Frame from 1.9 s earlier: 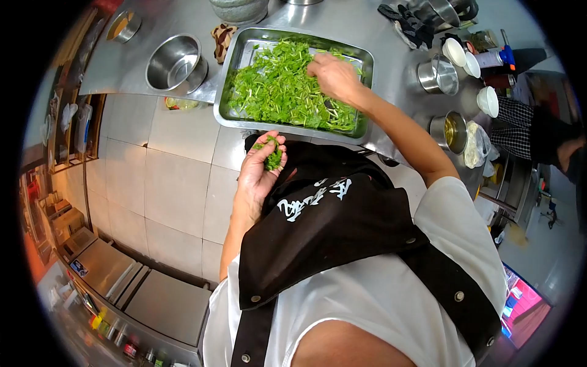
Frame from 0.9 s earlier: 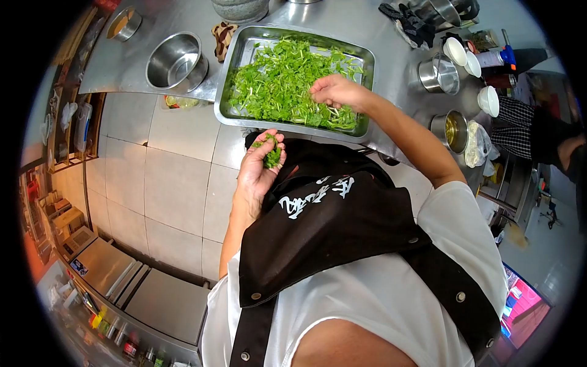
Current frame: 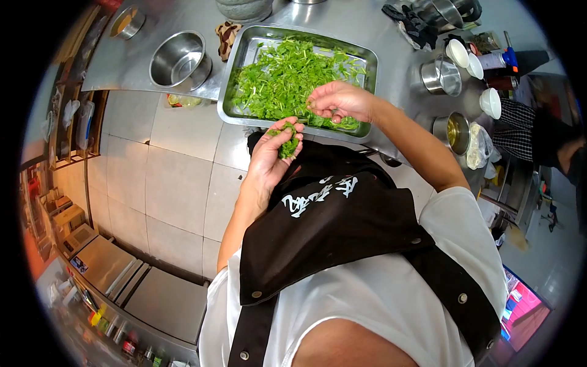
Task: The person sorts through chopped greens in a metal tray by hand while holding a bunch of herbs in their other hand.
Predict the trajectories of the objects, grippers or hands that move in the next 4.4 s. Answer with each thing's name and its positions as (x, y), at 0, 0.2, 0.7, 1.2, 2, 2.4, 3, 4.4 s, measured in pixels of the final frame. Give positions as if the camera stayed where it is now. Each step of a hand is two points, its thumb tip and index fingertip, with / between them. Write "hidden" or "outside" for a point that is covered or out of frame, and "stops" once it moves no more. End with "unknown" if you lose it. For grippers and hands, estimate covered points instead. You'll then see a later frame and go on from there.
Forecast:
small bunch of green herbs: (288, 146) (290, 143) (288, 144) (289, 146) (292, 152) (277, 157) (267, 160) (268, 161)
left hand: (290, 130)/(292, 119) (292, 128)/(294, 117) (289, 125)/(290, 119) (292, 126)/(292, 121) (298, 133)/(296, 132) (282, 144)/(281, 136) (270, 146)/(269, 136) (269, 145)/(270, 135)
right hand: (315, 108)/(312, 108) (312, 112)/(308, 112) (307, 113)/(301, 111) (304, 115)/(301, 113) (315, 103)/(316, 101) (333, 63)/(333, 48) (351, 60)/(348, 52) (353, 57)/(347, 52)

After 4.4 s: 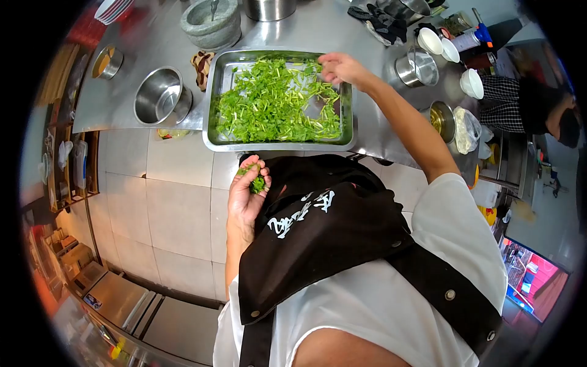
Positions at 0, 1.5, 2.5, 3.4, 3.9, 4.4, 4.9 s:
small bunch of green herbs: (257, 183) (258, 182) (270, 173) (265, 179) stops
left hand: (256, 167)/(254, 157) (258, 168)/(256, 159) (271, 158)/(272, 147) (262, 163)/(263, 155) (260, 164)/(260, 156) stops
right hand: (324, 67)/(318, 62) (317, 75)/(308, 72) (298, 122)/(295, 120) (323, 89)/(310, 86) (325, 88)/(315, 87) (325, 84)/(317, 83) (319, 81)/(312, 81)

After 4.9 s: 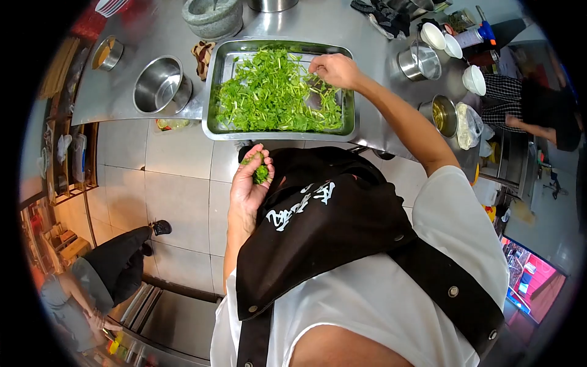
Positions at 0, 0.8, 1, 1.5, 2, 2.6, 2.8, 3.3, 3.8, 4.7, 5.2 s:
small bunch of green herbs: (260, 171) (264, 170) (265, 170) (266, 168) (266, 170) (264, 171) (264, 169) (266, 168) (268, 167) (288, 155) (264, 168)
right hand: (321, 71)/(314, 71) (337, 107)/(330, 110) (336, 110)/(330, 112) (337, 108)/(333, 106) (342, 103)/(334, 105) (330, 74)/(313, 68) (336, 73)/(320, 65) (332, 76)/(319, 66) (335, 76)/(323, 63) (303, 124)/(287, 112) (331, 79)/(313, 71)

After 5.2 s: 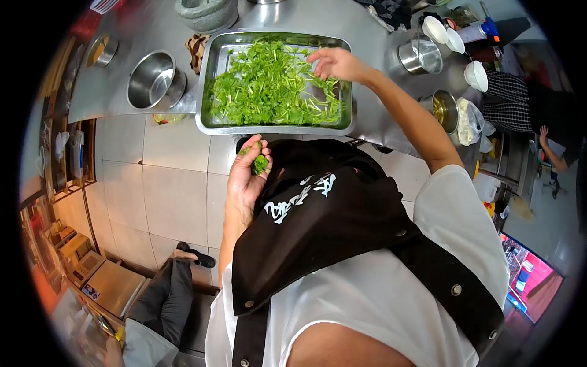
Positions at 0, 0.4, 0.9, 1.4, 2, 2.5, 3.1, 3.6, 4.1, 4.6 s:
right hand: (328, 71)/(310, 63) (312, 93)/(294, 84) (326, 80)/(311, 75) (328, 80)/(320, 78) (316, 94)/(318, 92) (317, 90)/(318, 89) (317, 79)/(317, 77) (319, 72)/(316, 73) (316, 89)/(314, 89) (312, 92)/(312, 89)

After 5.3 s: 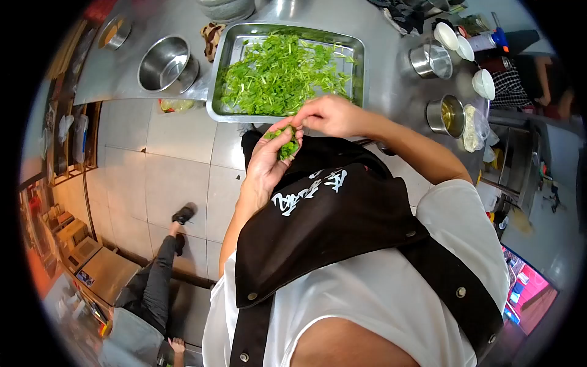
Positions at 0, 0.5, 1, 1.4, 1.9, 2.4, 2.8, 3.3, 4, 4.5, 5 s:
small bunch of green herbs: (287, 147) (274, 154) (269, 158) (269, 157) (271, 155) (268, 156) (269, 157) (267, 160) (274, 157) (278, 156) (271, 156)
left hand: (291, 129)/(293, 119) (275, 137)/(276, 128) (268, 141)/(269, 131) (269, 141)/(270, 132) (271, 138)/(272, 129) (268, 141)/(269, 131) (268, 142)/(268, 133) (267, 144)/(267, 134) (274, 139)/(274, 130) (278, 139)/(279, 129) (270, 139)/(271, 129)
right hand: (304, 124)/(298, 125) (340, 87)/(330, 84) (345, 67)/(334, 62) (345, 73)/(334, 69) (349, 69)/(335, 59) (351, 78)/(342, 77) (352, 71)/(337, 65) (358, 6)/outside (340, 51)/(338, 46) (397, 9)/(392, 3) outside

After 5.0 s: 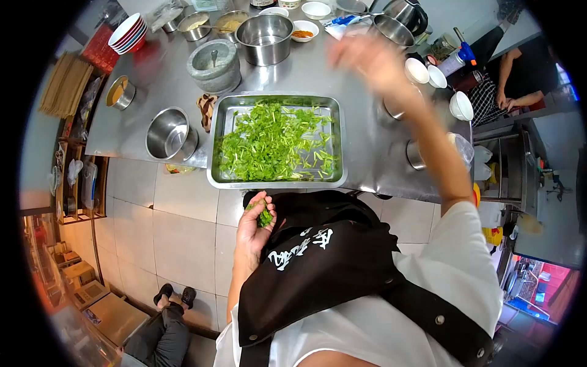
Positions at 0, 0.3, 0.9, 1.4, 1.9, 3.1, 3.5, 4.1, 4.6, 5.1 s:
small bunch of green herbs: (264, 217) (262, 215) (270, 210) (274, 211) (273, 212) (282, 197) (285, 196) (278, 205) (263, 215) (262, 216)
left hand: (262, 202)/(263, 193) (260, 200)/(260, 192) (269, 196)/(270, 189) (274, 197)/(273, 188) (272, 197)/(272, 189) (283, 181)/(285, 171) (283, 177)/(286, 173) (278, 187)/(279, 182) (261, 201)/(261, 192) (261, 202)/(260, 193)
right hand: (346, 64)/(333, 57) (333, 160)/(321, 159) (331, 134)/(330, 133) (327, 145)/(328, 144) (328, 141)/(329, 142) (303, 160)/(296, 163) (301, 178)/(293, 179) (333, 115)/(325, 106) (307, 153)/(297, 152) (300, 154)/(293, 153)

